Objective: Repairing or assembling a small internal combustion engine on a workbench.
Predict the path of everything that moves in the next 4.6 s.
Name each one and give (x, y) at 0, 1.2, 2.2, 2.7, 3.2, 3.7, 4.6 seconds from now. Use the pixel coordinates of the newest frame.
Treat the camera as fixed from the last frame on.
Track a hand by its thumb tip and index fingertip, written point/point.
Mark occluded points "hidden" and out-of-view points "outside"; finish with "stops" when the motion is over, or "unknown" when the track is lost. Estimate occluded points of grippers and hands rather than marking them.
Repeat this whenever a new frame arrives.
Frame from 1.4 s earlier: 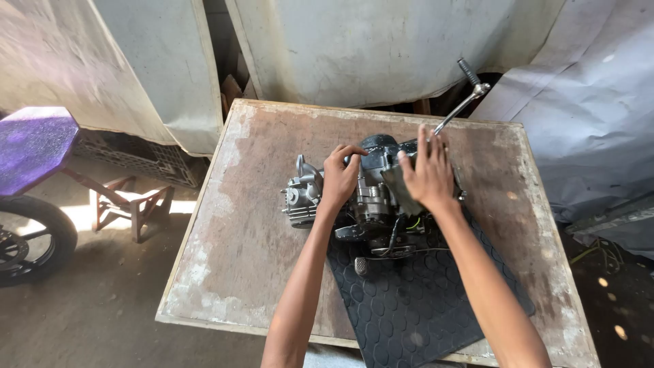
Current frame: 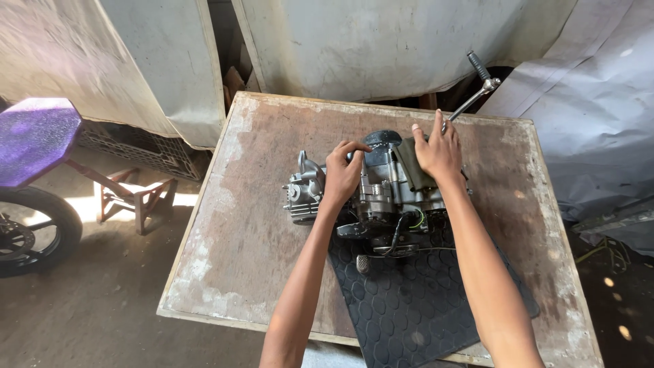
dark olive cleaning cloth: (417, 164) (420, 159) (418, 165) (440, 180) (450, 183) (437, 177) (416, 167)
right hand: (413, 129)/(438, 111) (417, 130)/(438, 108) (415, 133)/(446, 106) (436, 139)/(461, 116) (393, 158)/(409, 127) (453, 132)/(471, 124) (403, 148)/(421, 125)

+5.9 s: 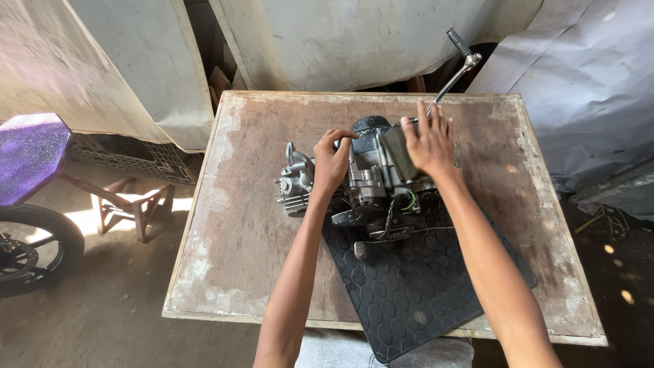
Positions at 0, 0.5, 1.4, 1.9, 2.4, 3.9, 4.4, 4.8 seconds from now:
dark olive cleaning cloth: (405, 152) (415, 167) (412, 132) (423, 158) (402, 163) (409, 154) (408, 160) (405, 160)
right hand: (402, 117)/(419, 98) (392, 142)/(415, 115) (416, 103)/(433, 93) (406, 140)/(425, 121) (381, 151)/(397, 125) (416, 145)/(413, 141) (397, 126)/(419, 106) (392, 133)/(412, 110)

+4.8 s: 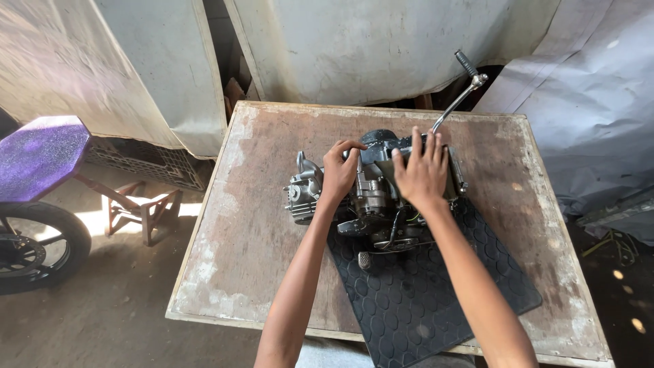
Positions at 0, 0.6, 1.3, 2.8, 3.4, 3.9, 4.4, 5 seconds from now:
dark olive cleaning cloth: (407, 177) (428, 173) (418, 164) (427, 173) (433, 168) (432, 174) (437, 171) (439, 174)
left hand: (353, 152)/(368, 147) (359, 153)/(372, 149) (359, 154)/(372, 152) (364, 153)/(377, 151) (361, 153)/(376, 150) (365, 153)/(378, 151) stops
right hand: (395, 150)/(415, 128) (419, 154)/(437, 135) (415, 133)/(437, 118) (411, 155)/(447, 133) (432, 129)/(457, 122) (416, 152)/(443, 134) (404, 143)/(427, 122) (425, 143)/(448, 130)

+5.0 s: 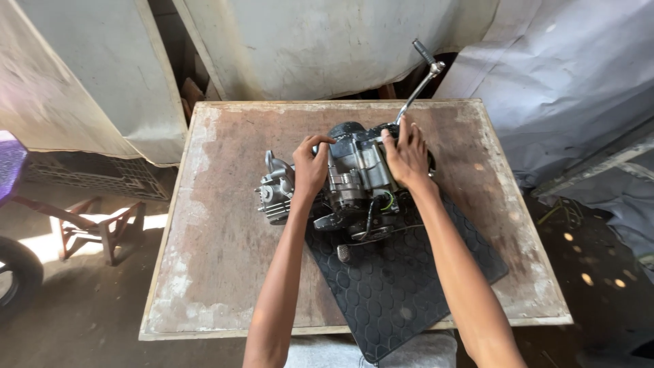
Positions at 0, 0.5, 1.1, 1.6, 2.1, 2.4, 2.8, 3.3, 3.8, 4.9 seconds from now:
dark olive cleaning cloth: (398, 162) (408, 168) (390, 172) (407, 169) (405, 166) (404, 165) (407, 163) (412, 161) (416, 159) (384, 168)
right hand: (381, 132)/(402, 118) (355, 146)/(373, 121) (385, 127)/(408, 109) (359, 144)/(378, 117) (406, 120)/(424, 114) (382, 134)/(402, 115) (346, 154)/(359, 127) (409, 129)/(417, 121) (406, 163)/(420, 156) (369, 133)/(385, 115)

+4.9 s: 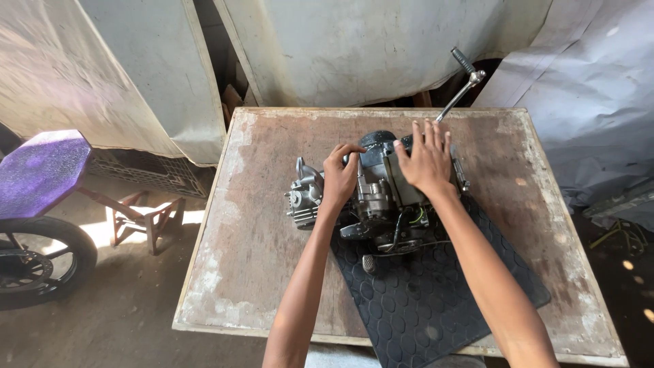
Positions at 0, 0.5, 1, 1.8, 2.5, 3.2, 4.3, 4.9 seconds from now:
dark olive cleaning cloth: (413, 179) (436, 170) (440, 176) (445, 177) (432, 172) (450, 182) (447, 174) hidden
right hand: (398, 142)/(416, 125) (437, 133)/(441, 122) (384, 152)/(396, 128) (406, 148)/(418, 124) (390, 142)/(399, 120) (389, 164)/(404, 135) (384, 166)/(395, 133) (384, 158)/(391, 133)

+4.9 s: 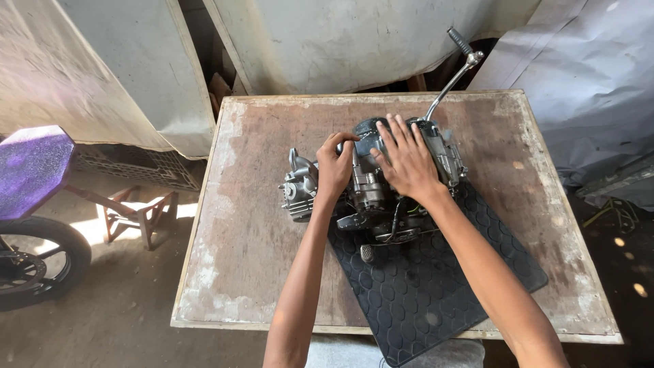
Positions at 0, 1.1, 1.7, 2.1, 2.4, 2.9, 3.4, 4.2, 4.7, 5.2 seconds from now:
dark olive cleaning cloth: hidden (421, 171) (418, 150) (425, 175) (422, 157) (425, 152) (422, 165) (429, 163) (424, 151) (429, 152)
right hand: (372, 149)/(379, 122) (407, 149)/(415, 127) (398, 124)/(413, 103) (389, 160)/(402, 132) (397, 123)/(412, 102) (419, 121)/(434, 108) (399, 144)/(413, 121) (405, 151)/(420, 122) (390, 129)/(406, 98) (406, 136)/(424, 106)

